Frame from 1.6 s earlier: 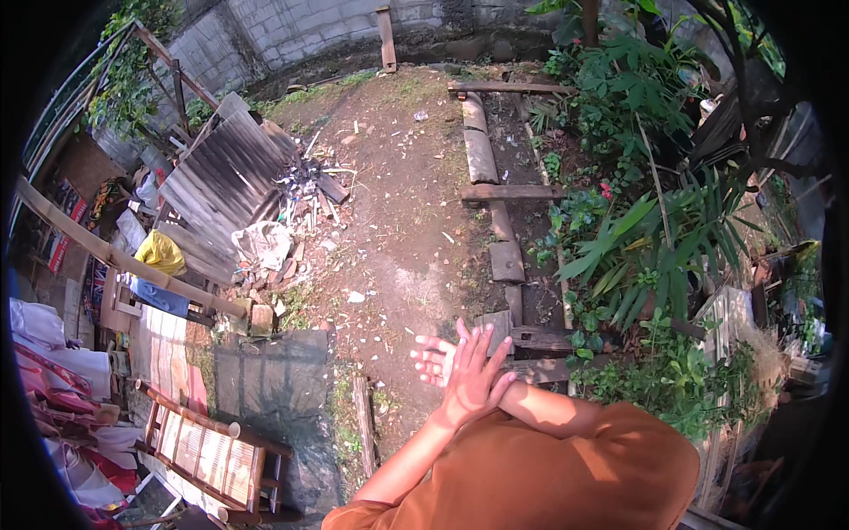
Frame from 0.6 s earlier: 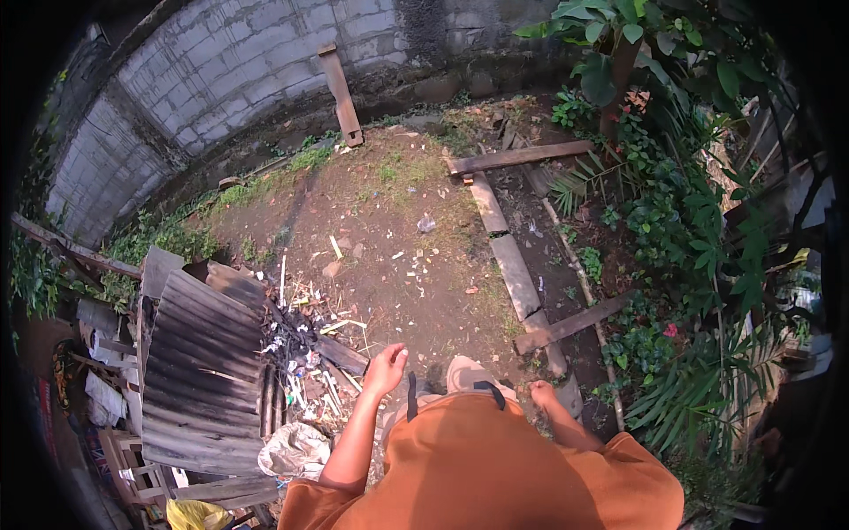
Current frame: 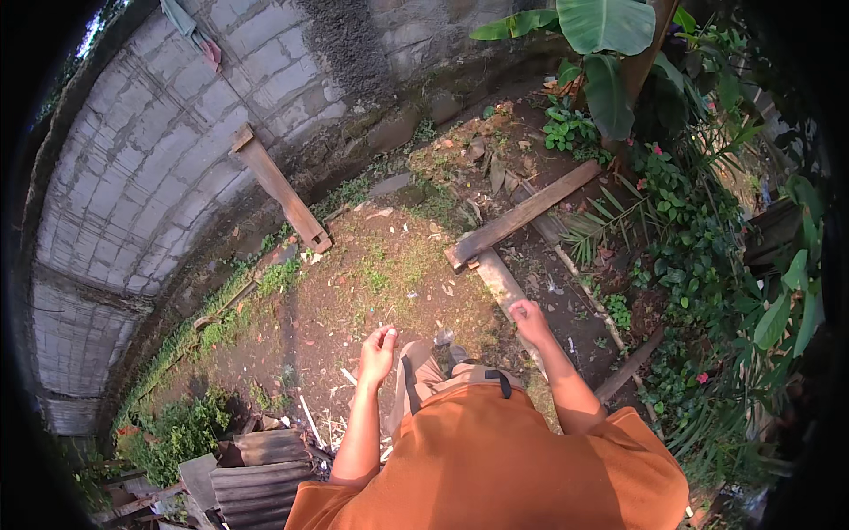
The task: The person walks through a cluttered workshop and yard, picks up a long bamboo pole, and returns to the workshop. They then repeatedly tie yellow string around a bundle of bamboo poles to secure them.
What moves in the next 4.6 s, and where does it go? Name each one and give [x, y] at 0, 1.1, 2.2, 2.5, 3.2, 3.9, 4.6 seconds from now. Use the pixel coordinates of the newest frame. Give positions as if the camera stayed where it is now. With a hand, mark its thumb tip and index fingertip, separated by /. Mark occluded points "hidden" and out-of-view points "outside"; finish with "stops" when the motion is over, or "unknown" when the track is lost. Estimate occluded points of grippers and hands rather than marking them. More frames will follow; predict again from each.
green mango-like fruit: [488, 111] [488, 111] [492, 116] [489, 106] [483, 54] [342, 192] outside
left hand: [393, 331]/[394, 327] [399, 5]/outside unknown
right hand: [512, 309]/[515, 307] [505, 116]/[506, 121] [486, 115]/[499, 120] [485, 108]/[497, 107] [484, 55]/[484, 54] [355, 187]/[334, 190] outside

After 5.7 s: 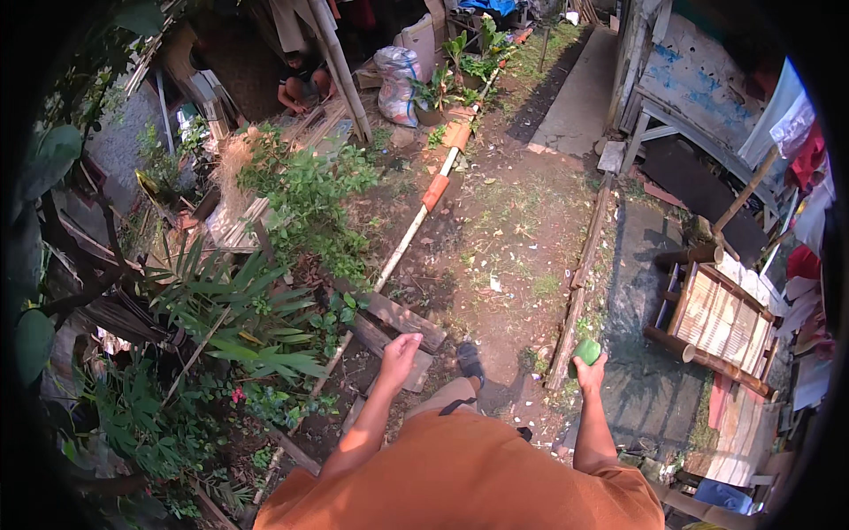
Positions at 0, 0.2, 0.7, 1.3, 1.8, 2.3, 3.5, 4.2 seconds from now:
green mango-like fruit: [585, 355] [575, 324] [542, 242] [429, 128] [379, 118] [328, 94] [359, 52] [376, 30]
left hand: [416, 340]/[421, 340] [399, 239]/[403, 239] [352, 150]/[360, 153] [273, 89]/[276, 90] [257, 91]/[250, 96] [270, 74]/[270, 76] [339, 9]/[348, 7] outside
right hand: [575, 358]/[596, 354] [565, 327]/[586, 324] [534, 244]/[555, 238] [423, 130]/[435, 127] [371, 118]/[379, 122] [324, 94]/[334, 93] [364, 45]/[371, 47] [374, 28]/[378, 31]

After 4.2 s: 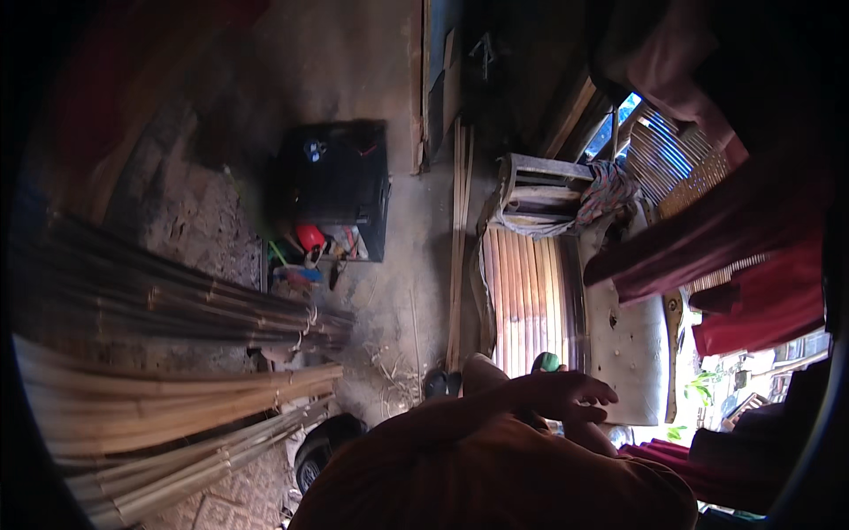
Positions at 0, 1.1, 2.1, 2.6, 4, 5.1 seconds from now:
green mango-like fruit: [545, 364] [505, 52] [497, 34] stops
left hand: [602, 414]/[610, 395] [448, 63]/[449, 68] [479, 63]/[473, 70] [484, 63]/[479, 71] stops
right hand: [553, 369]/[554, 366] [510, 62]/[506, 66] [499, 47]/[500, 40] stops

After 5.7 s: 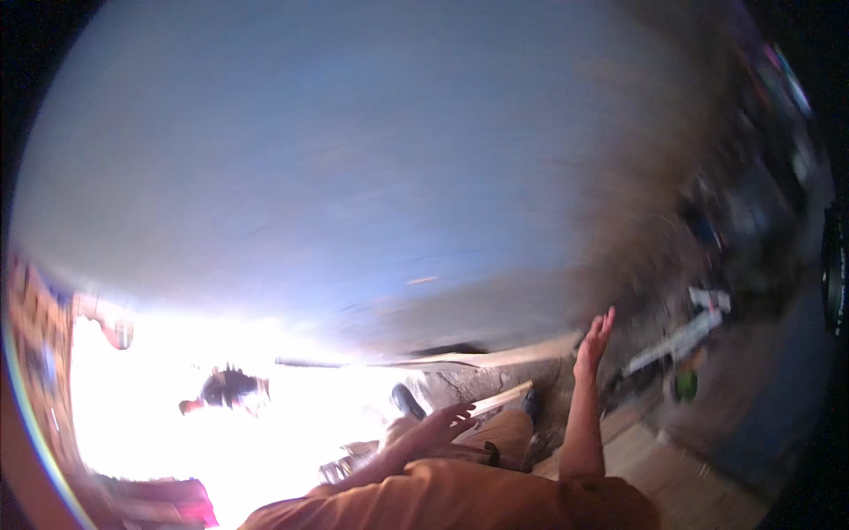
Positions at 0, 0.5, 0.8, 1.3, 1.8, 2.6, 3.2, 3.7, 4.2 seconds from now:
left hand: [473, 423]/[472, 408] [324, 383]/[331, 372] [262, 396]/[269, 392] [223, 430]/[228, 430] [188, 444]/[193, 445] [150, 485]/[150, 488] [163, 499]/[164, 500] [151, 456]/[151, 455] [144, 413]/[145, 412]
right hand: [606, 321]/[619, 315] [500, 322]/[517, 316] [384, 367]/[395, 361] [303, 374]/[304, 371] [223, 399]/[225, 398] [221, 445]/[223, 445] [196, 456]/[196, 456] [189, 439]/[191, 438] [170, 393]/[173, 391]

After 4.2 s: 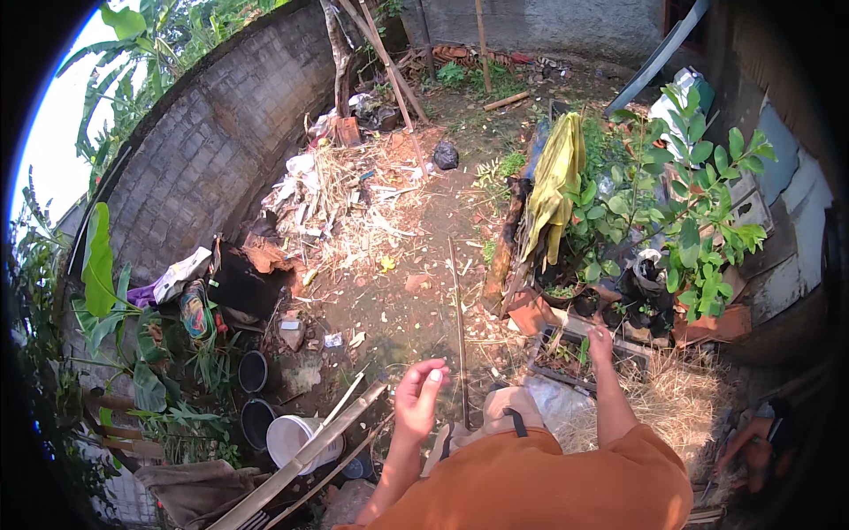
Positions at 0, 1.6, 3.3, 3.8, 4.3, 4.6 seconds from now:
left hand: [434, 372]/[440, 364] [472, 54]/[474, 57] unknown
right hand: [593, 330]/[598, 329] [488, 48]/[489, 48] [621, 80]/[619, 82] [691, 68]/[692, 68] [715, 96]/[713, 97] [748, 110]/[747, 110]

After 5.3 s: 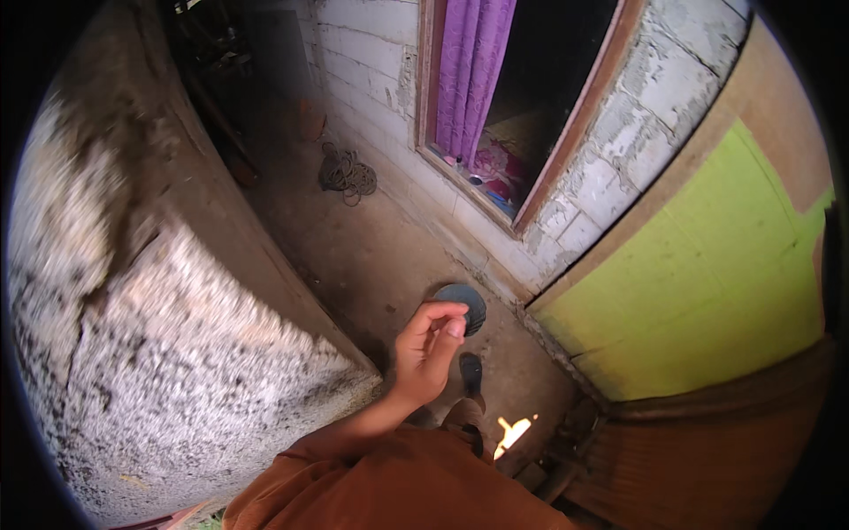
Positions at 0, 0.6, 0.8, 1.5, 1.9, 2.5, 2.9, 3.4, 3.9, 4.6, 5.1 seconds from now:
left hand: [457, 329]/[461, 307] [374, 10]/outside [290, 14]/[309, 6] [261, 51]/[261, 51] [237, 72]/[238, 71] [240, 46]/[242, 46] [228, 43]/[231, 43] [224, 34]/[228, 34] [221, 30]/[224, 30] stops
right hand: [483, 458]/[479, 462] [482, 240]/[482, 245] [404, 234]/[406, 239] [369, 164]/[369, 166] [299, 103]/[301, 102] [292, 99]/[293, 100] [263, 57]/[261, 56] [266, 66]/[267, 68] [250, 44]/[252, 45] [236, 51]/[237, 52] [229, 28]/[229, 29]

